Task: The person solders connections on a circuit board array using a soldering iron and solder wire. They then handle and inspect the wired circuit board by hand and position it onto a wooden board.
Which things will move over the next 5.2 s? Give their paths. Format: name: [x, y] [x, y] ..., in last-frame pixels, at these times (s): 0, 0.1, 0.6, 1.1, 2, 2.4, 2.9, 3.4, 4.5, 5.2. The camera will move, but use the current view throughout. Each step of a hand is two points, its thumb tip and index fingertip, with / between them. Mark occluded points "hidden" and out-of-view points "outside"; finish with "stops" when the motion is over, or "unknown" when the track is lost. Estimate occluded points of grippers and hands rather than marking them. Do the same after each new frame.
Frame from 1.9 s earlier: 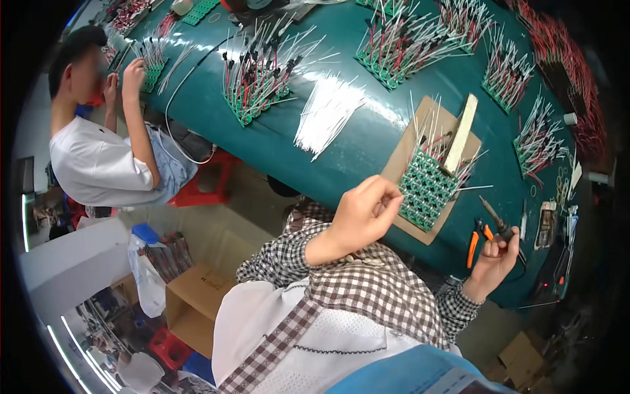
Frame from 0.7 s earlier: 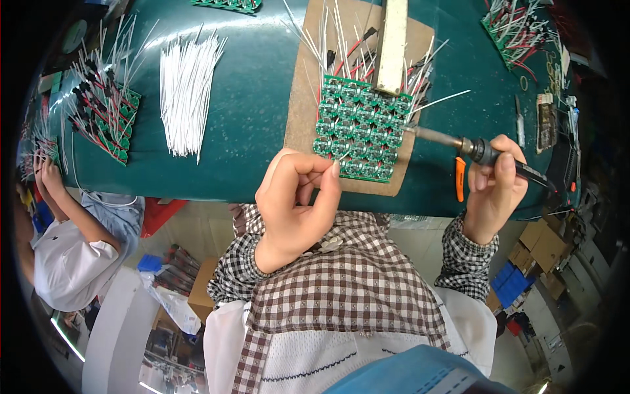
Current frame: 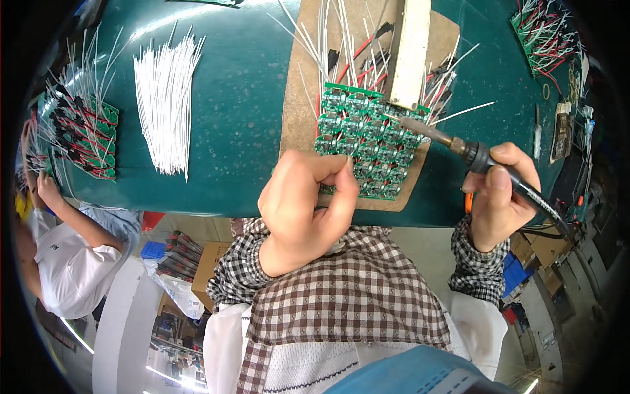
black-handled soldering iron: [476, 157] [471, 155] [453, 153] [453, 152] [486, 164] [477, 163] [465, 159] [477, 166] [475, 172] [462, 162]
thin solder wire: [354, 151] [355, 149] [358, 155] [363, 146] [389, 158] [382, 153] [380, 155] [389, 159] [396, 164] [395, 165]
left hand: [342, 163]/[338, 167] [343, 163]/[340, 166] [348, 173]/[346, 171] [352, 165]/[350, 164] [379, 171]/[378, 175] [372, 167]/[369, 171] [372, 167]/[369, 174] [369, 173]/[371, 172] [383, 179]/[386, 176] [382, 180]/[384, 178]
right hand: [490, 172]/[494, 149] [484, 172]/[490, 149] [459, 168]/[470, 144] [459, 170]/[467, 144] [496, 178]/[504, 157] [483, 179]/[494, 156] [471, 176]/[480, 152] [482, 181]/[491, 156] [479, 192]/[489, 165] [467, 179]/[479, 154]

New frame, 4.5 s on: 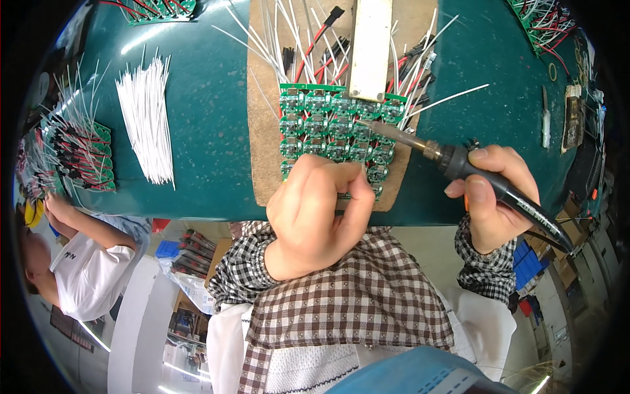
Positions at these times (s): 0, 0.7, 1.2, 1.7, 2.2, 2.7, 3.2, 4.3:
black-handled soldering iron: [455, 162] [438, 152] [483, 157] [471, 156] [455, 154] [475, 155] [503, 163] [468, 164]
thin solder wire: [365, 160] [365, 160] [375, 153] [369, 151] [367, 153] [377, 153] [399, 163] [383, 150]
left hand: [354, 176]/[352, 173] [354, 177]/[350, 175] [364, 171]/[362, 170] [358, 169]/[357, 171] [355, 171]/[354, 172] [364, 168]/[360, 165] [383, 178]/[388, 170] [367, 165]/[368, 167]
right hand: [460, 184]/[471, 152] [444, 171]/[457, 141] [496, 176]/[504, 150] [476, 177]/[490, 149] [461, 171]/[474, 146] [481, 172]/[491, 146] [514, 182]/[518, 156] [473, 179]/[484, 153]

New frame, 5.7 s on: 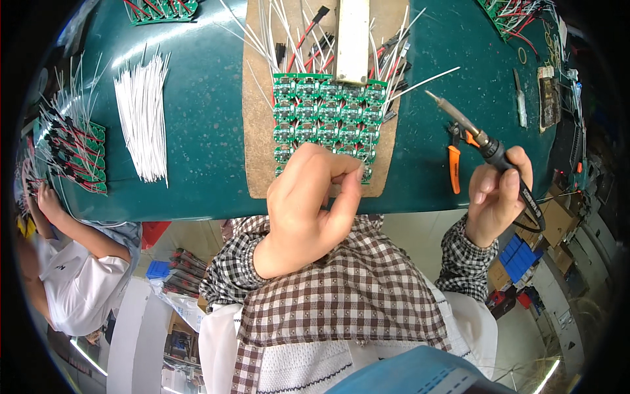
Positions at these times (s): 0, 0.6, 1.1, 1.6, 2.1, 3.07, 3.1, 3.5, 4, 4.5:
black-handled soldering iron: [493, 152] [481, 143] [498, 123] [416, 188] [351, 234] [396, 210] [397, 210] [404, 212] stops
thin solder wire: [363, 164] [309, 167] [280, 163] [351, 233] [277, 245] [311, 239] [313, 238] [331, 239] [341, 236] [339, 233]
bundle of white wires: [142, 117] [142, 117] [142, 117] [142, 117] [142, 117] [153, 107] [152, 107] [123, 183] [140, 165] [71, 254]
left hand: [352, 173]/[351, 171] [308, 178]/[297, 178] [274, 175]/[267, 174] [336, 252]/[331, 245] [189, 160]/[128, 156] [156, 110]/[145, 107] [154, 109]/[145, 107] [121, 162]/[108, 174] [141, 164]/[145, 160] [70, 238]/[86, 251]
right hand: [515, 174]/[507, 146] [444, 150]/[457, 154] [474, 177]/[477, 142] [365, 229]/[402, 222] [313, 251]/[337, 271] [340, 241]/[374, 252] [341, 244]/[375, 256] [349, 242]/[383, 252] [355, 240]/[392, 251] [352, 234]/[389, 251]

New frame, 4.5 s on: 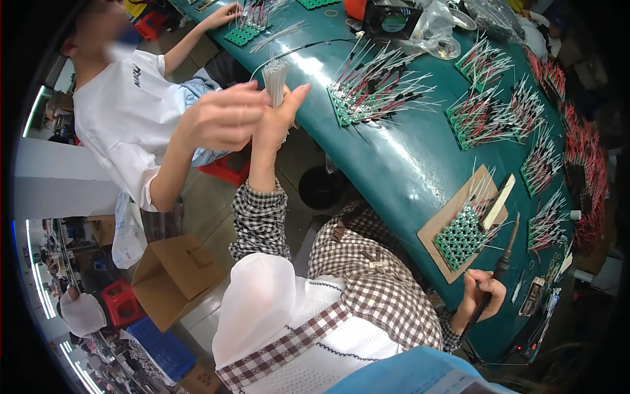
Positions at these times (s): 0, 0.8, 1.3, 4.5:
thin solder wire: [465, 271] [457, 264] [451, 259] hidden
bundle of white wires: [275, 85] [247, 41] hidden hidden
left hand: [303, 86]/[287, 107] [170, 82]/[167, 87] [407, 189]/[411, 171] [456, 255]/[457, 237]
right hand: [468, 275]/[484, 284] [465, 280]/[480, 290] [462, 275]/[476, 283] [503, 197]/[501, 191]

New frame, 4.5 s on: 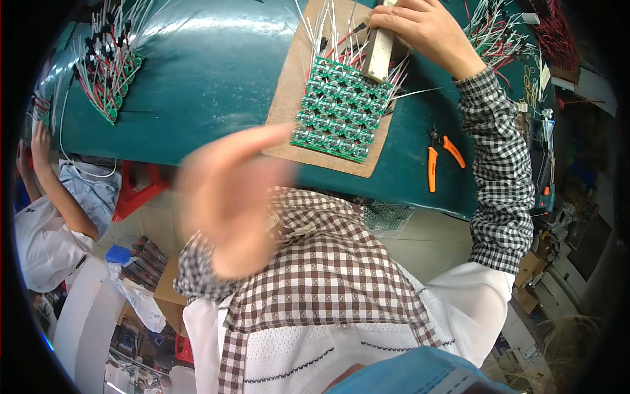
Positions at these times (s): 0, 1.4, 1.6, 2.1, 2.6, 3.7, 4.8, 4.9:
thin solder wire: hidden hidden hidden hidden hidden [375, 189] [493, 217] [499, 249]
green circuit board array with wires: [341, 110] [355, 104] [361, 101] [358, 89] [395, 75] stops
pale rectangular bar: [381, 41] [453, 32] stops
left hand: [287, 210]/[277, 170] [347, 155]/[320, 114] [338, 141]/[321, 104] [321, 109]/[313, 83] [380, 110]/[370, 81] [360, 203]/[342, 194] [126, 170]/[133, 170] [74, 206]/[83, 197]
right hand: [389, 22]/[375, 16] [372, 148]/[402, 102] [377, 155]/[411, 114] [470, 301]/[466, 312] [529, 117]/[525, 99] [388, 194]/[382, 185] [582, 199]/[573, 203] [584, 202]/[576, 203]

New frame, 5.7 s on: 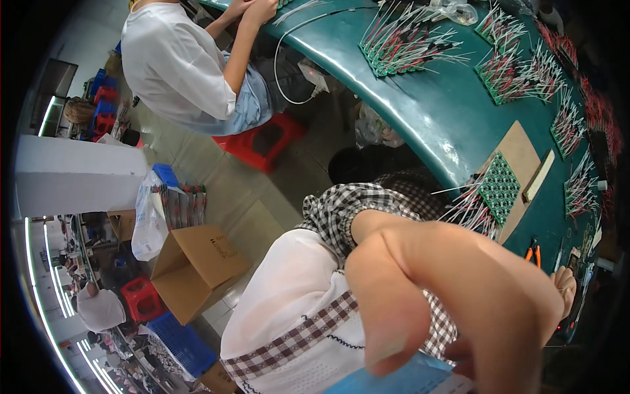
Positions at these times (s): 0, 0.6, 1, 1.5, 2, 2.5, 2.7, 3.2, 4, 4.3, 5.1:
thin solder wire: hidden hidden hidden hidden hidden hidden hidden hidden hidden [489, 293] [437, 311]
left hand: [401, 343]/[505, 362] [463, 252]/[557, 263] [481, 292]/[474, 294] [483, 315]/[480, 319] outside [482, 319]/[485, 326] [492, 295]/[479, 299] [484, 256]/[477, 272] [463, 197]/[463, 218] [439, 194]/[437, 214] [514, 194]/[516, 261]
right hand: [568, 288]/[559, 299] [550, 312]/[540, 321] [495, 345]/[489, 342] outside unknown

